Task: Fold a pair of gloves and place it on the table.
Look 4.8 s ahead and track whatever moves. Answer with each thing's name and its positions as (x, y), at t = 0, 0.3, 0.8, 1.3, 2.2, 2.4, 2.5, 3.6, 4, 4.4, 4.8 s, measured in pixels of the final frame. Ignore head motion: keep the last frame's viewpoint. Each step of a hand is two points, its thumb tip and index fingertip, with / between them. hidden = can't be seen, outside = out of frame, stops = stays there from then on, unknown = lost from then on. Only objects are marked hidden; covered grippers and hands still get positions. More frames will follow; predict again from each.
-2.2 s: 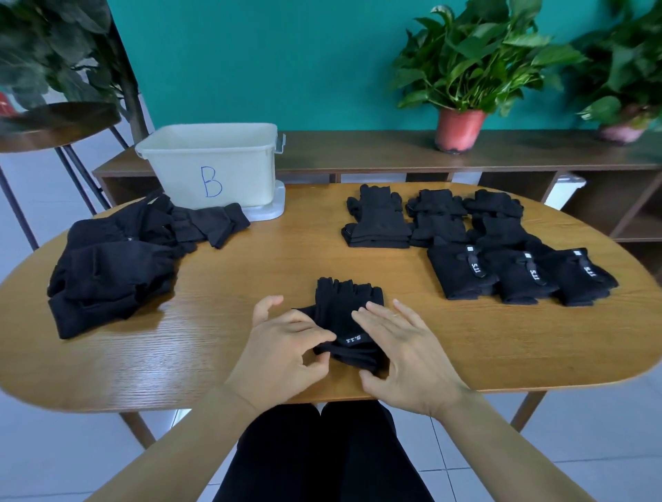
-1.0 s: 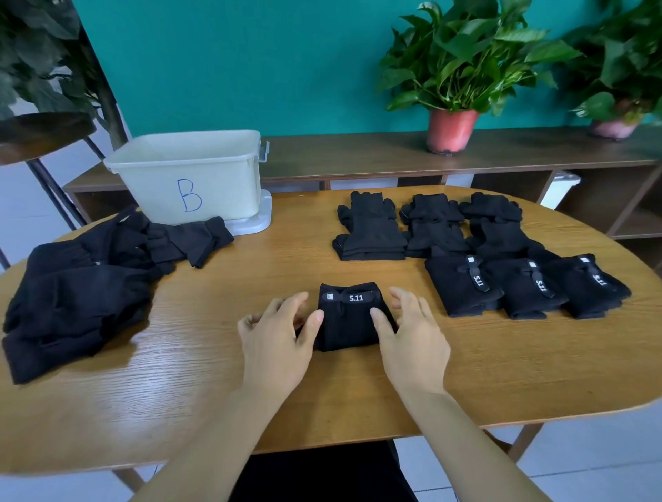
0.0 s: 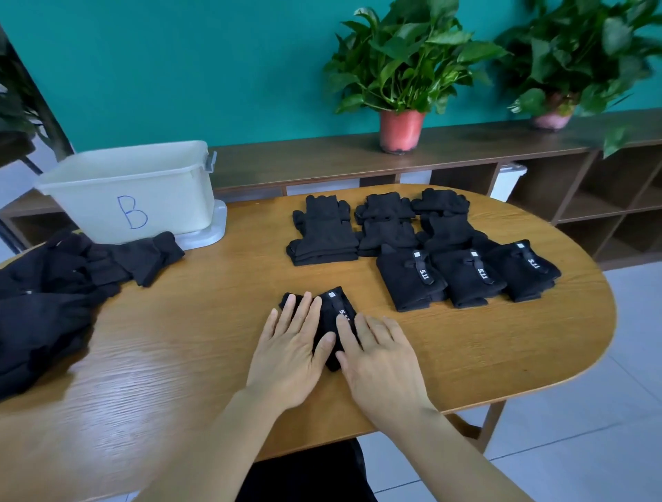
pair of black fingerless gloves: (329, 323) (346, 302) (353, 283) stops
black fingerless glove: (137, 259) (137, 259) (137, 259) (137, 259) (137, 259) (137, 259) (137, 259) (153, 301) (153, 301) (152, 300) (146, 336)
left hand: (332, 329)/(316, 289) (349, 308)/(339, 271) (352, 285)/(343, 252) (345, 284)/(341, 254) (98, 333)/(107, 293) (105, 301)/(115, 266) (115, 287)/(125, 254) (151, 331)/(169, 291) (200, 344)/(190, 326) (168, 325)/(177, 335) (177, 322)/(165, 309)
right hand: (342, 350)/(351, 323) (357, 326)/(363, 307) (361, 305)/(366, 287) (361, 304)/(365, 282) (208, 307)/(201, 279) (179, 286)/(187, 269) (175, 276)/(181, 261) (207, 311)/(212, 320) (231, 317)/(208, 303) (203, 322)/(197, 304) (180, 304)/(199, 303)

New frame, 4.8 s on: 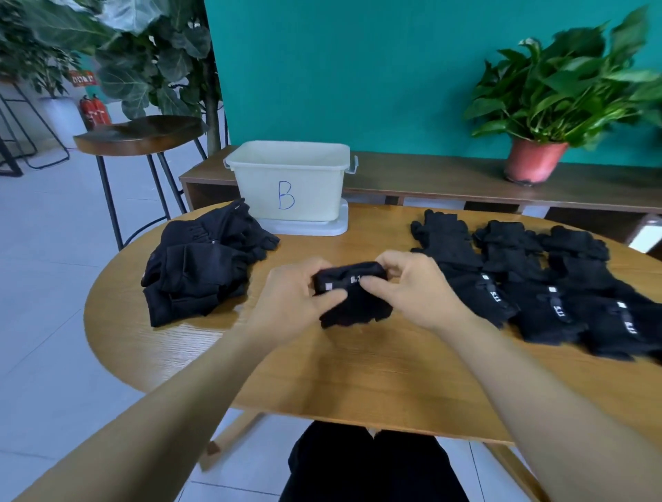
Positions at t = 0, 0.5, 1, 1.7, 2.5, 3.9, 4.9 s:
black fingerless glove: (352, 296) (382, 301) (382, 353) (363, 348) (377, 347) stops
black fingerless glove: (197, 269) (197, 269) (197, 269) (197, 269) (197, 269) (275, 245) (409, 249)
left hand: (343, 293)/(342, 280) (368, 300)/(367, 298) (339, 337)/(366, 308) (337, 332)/(323, 291) (195, 266)/(188, 238) (263, 220)/(259, 214) (397, 239)/(381, 221)
right hand: (357, 279)/(365, 283) (398, 313)/(407, 306) (413, 347)/(400, 314) (368, 319)/(381, 290) (267, 285)/(271, 252) (306, 208)/(292, 217) (411, 205)/(422, 237)

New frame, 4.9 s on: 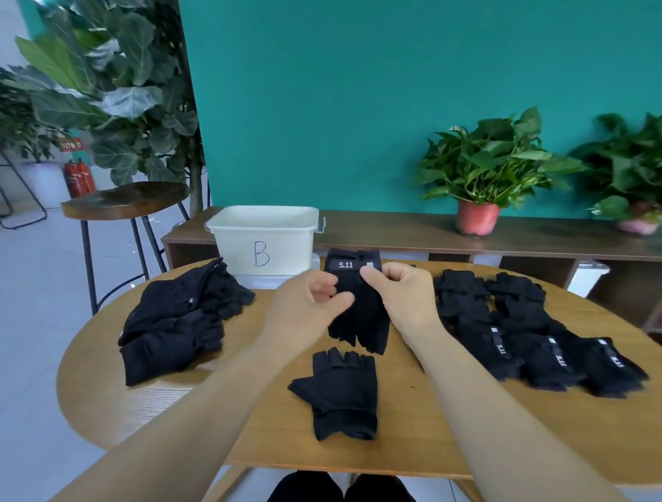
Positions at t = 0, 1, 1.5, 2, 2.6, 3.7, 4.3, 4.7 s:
black fingerless glove: (359, 300) (365, 336) (353, 317) (348, 307) (345, 321) (340, 381) (346, 387) (357, 392)
left hand: (349, 293)/(336, 277) (357, 324)/(359, 302) (344, 322)/(343, 298) (329, 321)/(337, 305) (324, 346)/(331, 327) (291, 387)/(315, 382) (266, 370)/(289, 340) (333, 353)/(339, 332)
right hand: (358, 264)/(370, 290) (381, 301)/(381, 315) (366, 287)/(363, 298) (359, 289)/(354, 285) (362, 317)/(355, 311) (372, 421)/(354, 405) (390, 440)/(359, 404) (399, 395)/(386, 400)

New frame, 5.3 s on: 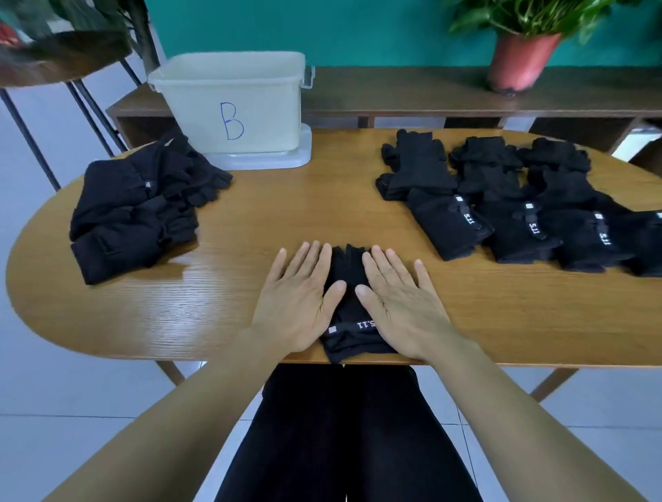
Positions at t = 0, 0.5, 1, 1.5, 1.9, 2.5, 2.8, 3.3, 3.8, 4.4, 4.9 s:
black fingerless glove: (357, 351) (357, 351) (355, 317) (355, 320) (355, 320) (358, 309) (360, 274) (357, 263) (359, 255) (372, 250) (391, 222)
black fingerless glove: (350, 298) (356, 290) (355, 268) (354, 274) (352, 268) (356, 273) (360, 264) (357, 252) (357, 245) (372, 242) (393, 217)
left hand: (339, 281)/(325, 240) (333, 302)/(326, 263) (349, 322)/(345, 284) (353, 249)/(353, 223) (326, 279)/(316, 235) (340, 307)/(346, 290) (353, 291)/(347, 271) (334, 241)/(316, 228) (355, 273)/(349, 250) (383, 259)/(364, 222) (399, 225)/(389, 195)
right hand: (361, 286)/(366, 251) (389, 303)/(381, 263) (357, 313)/(361, 282) (352, 262)/(361, 233) (377, 285)/(377, 249) (371, 327)/(374, 281) (377, 276)/(381, 268) (384, 242)/(397, 232) (376, 252)/(371, 225) (401, 276)/(401, 257) (408, 247)/(413, 229)

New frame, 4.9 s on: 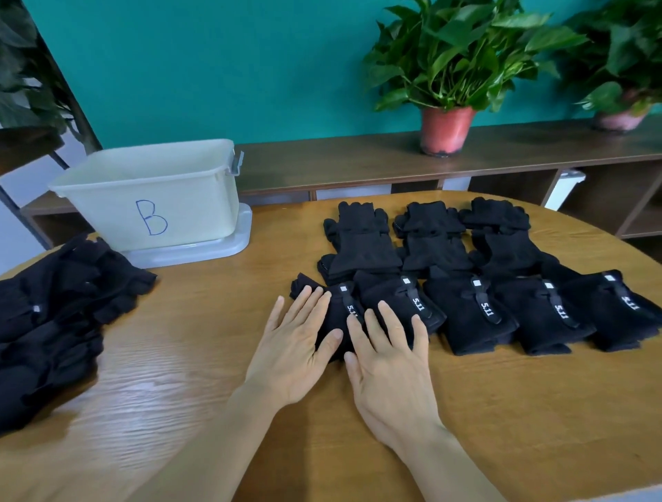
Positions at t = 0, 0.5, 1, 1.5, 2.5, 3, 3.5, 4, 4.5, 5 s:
black fingerless glove: (333, 316) (328, 301) stops
black fingerless glove: (335, 308) (328, 296) stops
black fingerless glove: (23, 300) (23, 300) (23, 300) (23, 300) (23, 300) (23, 300) outside (3, 291) (148, 295) (204, 340)
left hand: (337, 328)/(327, 285) (371, 345)/(367, 292) (434, 347)/(425, 299) (425, 338)/(416, 298) (95, 421)/(91, 354) outside outside outside (36, 279)/(29, 277) (138, 297)/(141, 274)
right hand: (353, 349)/(359, 321) (417, 314)/(461, 275) (486, 300)/(545, 272) (493, 286)/(546, 261) (127, 389)/(167, 319) (35, 346)/(59, 308) outside outside (124, 286)/(86, 275) (195, 278)/(194, 300)

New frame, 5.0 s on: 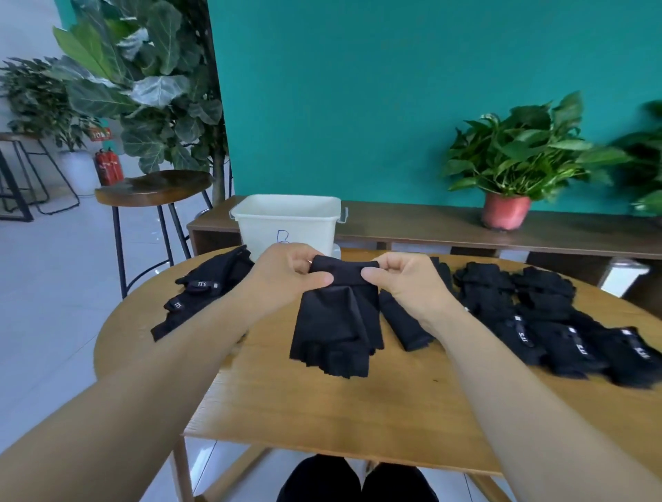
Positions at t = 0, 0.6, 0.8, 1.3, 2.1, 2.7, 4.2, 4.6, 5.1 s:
black fingerless glove: (338, 316) (354, 309) (358, 320) (347, 307) (347, 369) (337, 366) stops
black fingerless glove: (178, 323) (178, 323) (178, 323) (178, 323) (178, 323) (178, 323) (200, 334) (224, 337) (222, 325)
left hand: (329, 277)/(330, 266) (356, 277)/(358, 277) (353, 285)/(359, 280) (331, 290)/(335, 291) (339, 347)/(343, 322) (326, 356)/(310, 327) (163, 353)/(181, 331) (203, 372)/(213, 350) (209, 314)/(218, 312)
right hand: (361, 272)/(362, 281) (371, 270)/(370, 261) (376, 301)/(381, 268) (366, 298)/(359, 294) (353, 343)/(354, 321) (343, 364)/(352, 338) (221, 349)/(208, 350) (233, 375)/(233, 363) (227, 338)/(239, 336)

